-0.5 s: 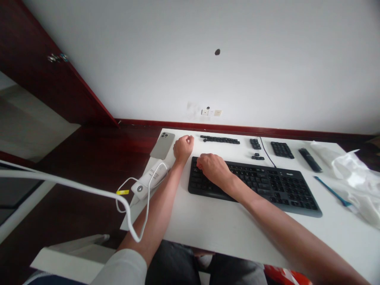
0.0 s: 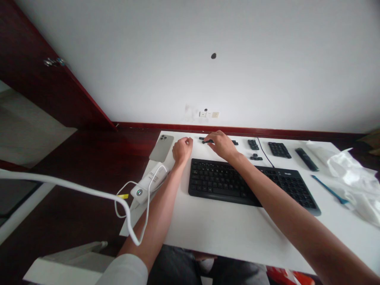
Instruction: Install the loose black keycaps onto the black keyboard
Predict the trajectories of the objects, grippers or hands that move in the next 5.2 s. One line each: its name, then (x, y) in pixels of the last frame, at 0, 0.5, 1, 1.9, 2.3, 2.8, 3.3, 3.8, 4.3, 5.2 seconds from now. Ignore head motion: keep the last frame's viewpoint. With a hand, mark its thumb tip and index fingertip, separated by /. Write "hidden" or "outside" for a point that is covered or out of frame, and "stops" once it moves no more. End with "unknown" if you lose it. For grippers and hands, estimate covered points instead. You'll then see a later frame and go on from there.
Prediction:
black keycap: (204, 142) (204, 146) (203, 152) (212, 158) (205, 164) (207, 165) (204, 167) (204, 170) (204, 171) hidden
right hand: (209, 144)/(204, 142) (207, 145)/(200, 144) (204, 156)/(202, 149) (216, 163)/(215, 157) (208, 168)/(202, 162) (210, 167)/(201, 164) (207, 170)/(203, 168) (207, 169)/(204, 171) (210, 168)/(206, 174) (211, 159)/(206, 160)

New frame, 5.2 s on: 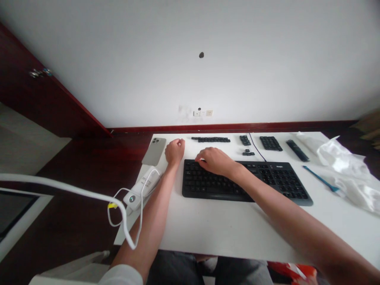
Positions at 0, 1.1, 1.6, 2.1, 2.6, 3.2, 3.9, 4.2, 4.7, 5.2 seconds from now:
black keycap: (199, 141) (200, 145) (201, 149) (198, 147) (200, 158) (200, 167) stops
right hand: (202, 159)/(198, 160) (205, 148)/(200, 145) (202, 150)/(196, 148) (201, 150)/(197, 145) (202, 162)/(199, 158) (205, 167)/(198, 169) (203, 168)/(199, 171) (201, 169)/(199, 163) stops

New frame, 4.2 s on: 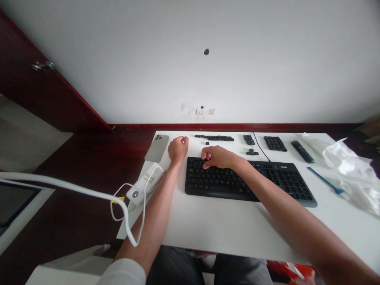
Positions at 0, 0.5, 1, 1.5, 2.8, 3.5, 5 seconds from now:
black keycap: (207, 143) (207, 143) (207, 143) (207, 143) (203, 141) (207, 152) (209, 166)
right hand: (205, 167)/(202, 161) (205, 167)/(203, 159) (205, 168)/(203, 159) (206, 167)/(204, 159) (204, 145)/(200, 140) (210, 157)/(206, 152) (211, 168)/(209, 167)

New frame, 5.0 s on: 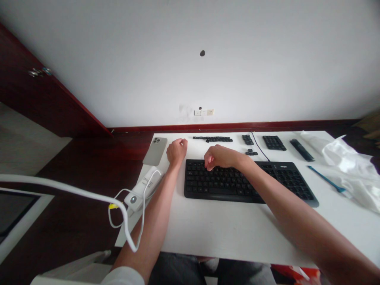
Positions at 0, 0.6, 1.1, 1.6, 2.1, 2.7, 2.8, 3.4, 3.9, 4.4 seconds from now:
black keycap: (207, 141) (207, 141) (207, 141) (207, 141) (207, 141) (207, 141) (207, 141) (208, 141) (207, 146) (207, 149)
left hand: (184, 141)/(186, 147) (184, 140)/(186, 147) (184, 140)/(186, 147) (184, 140)/(186, 147) (183, 139)/(186, 146) (216, 200)/(214, 179) stops
right hand: (209, 170)/(207, 169) (210, 172)/(205, 161) (209, 172)/(205, 160) (210, 171)/(208, 159) (210, 170)/(206, 159) (212, 160)/(207, 155) (217, 145)/(212, 142) (214, 139)/(210, 140) (211, 142)/(209, 143) (210, 148)/(205, 148)

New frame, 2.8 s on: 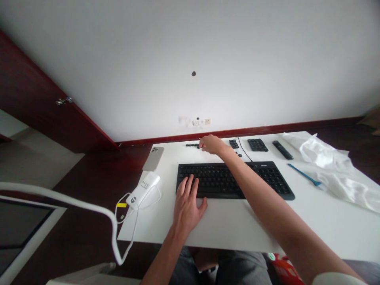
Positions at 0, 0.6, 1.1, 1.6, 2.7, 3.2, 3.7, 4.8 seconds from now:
black keycap: (198, 147) (199, 147) (198, 152) (199, 155) (211, 157) (207, 154) (205, 163) (202, 171)
right hand: (204, 150)/(200, 148) (203, 145)/(200, 146) (200, 148)/(199, 149) (199, 153)/(196, 154) (211, 159)/(208, 157) (207, 157)/(208, 154) (205, 166)/(204, 162) (202, 171)/(200, 173)

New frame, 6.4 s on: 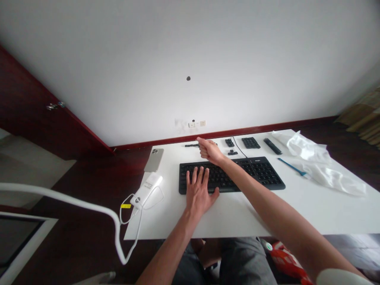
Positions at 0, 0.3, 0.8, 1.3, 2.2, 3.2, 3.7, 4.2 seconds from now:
black keycap: hidden (200, 147) (200, 147) (199, 148) (205, 158) (205, 169) stops
left hand: (216, 187)/(209, 169) (215, 187)/(209, 169) (215, 187)/(208, 170) (215, 187)/(208, 171) (213, 187)/(206, 169) (202, 182)/(200, 168) stops
right hand: (196, 140)/(207, 148) (213, 142)/(217, 149) (206, 148)/(200, 145) (204, 149)/(199, 148) (207, 160)/(204, 158) (207, 169)/(204, 170) stops

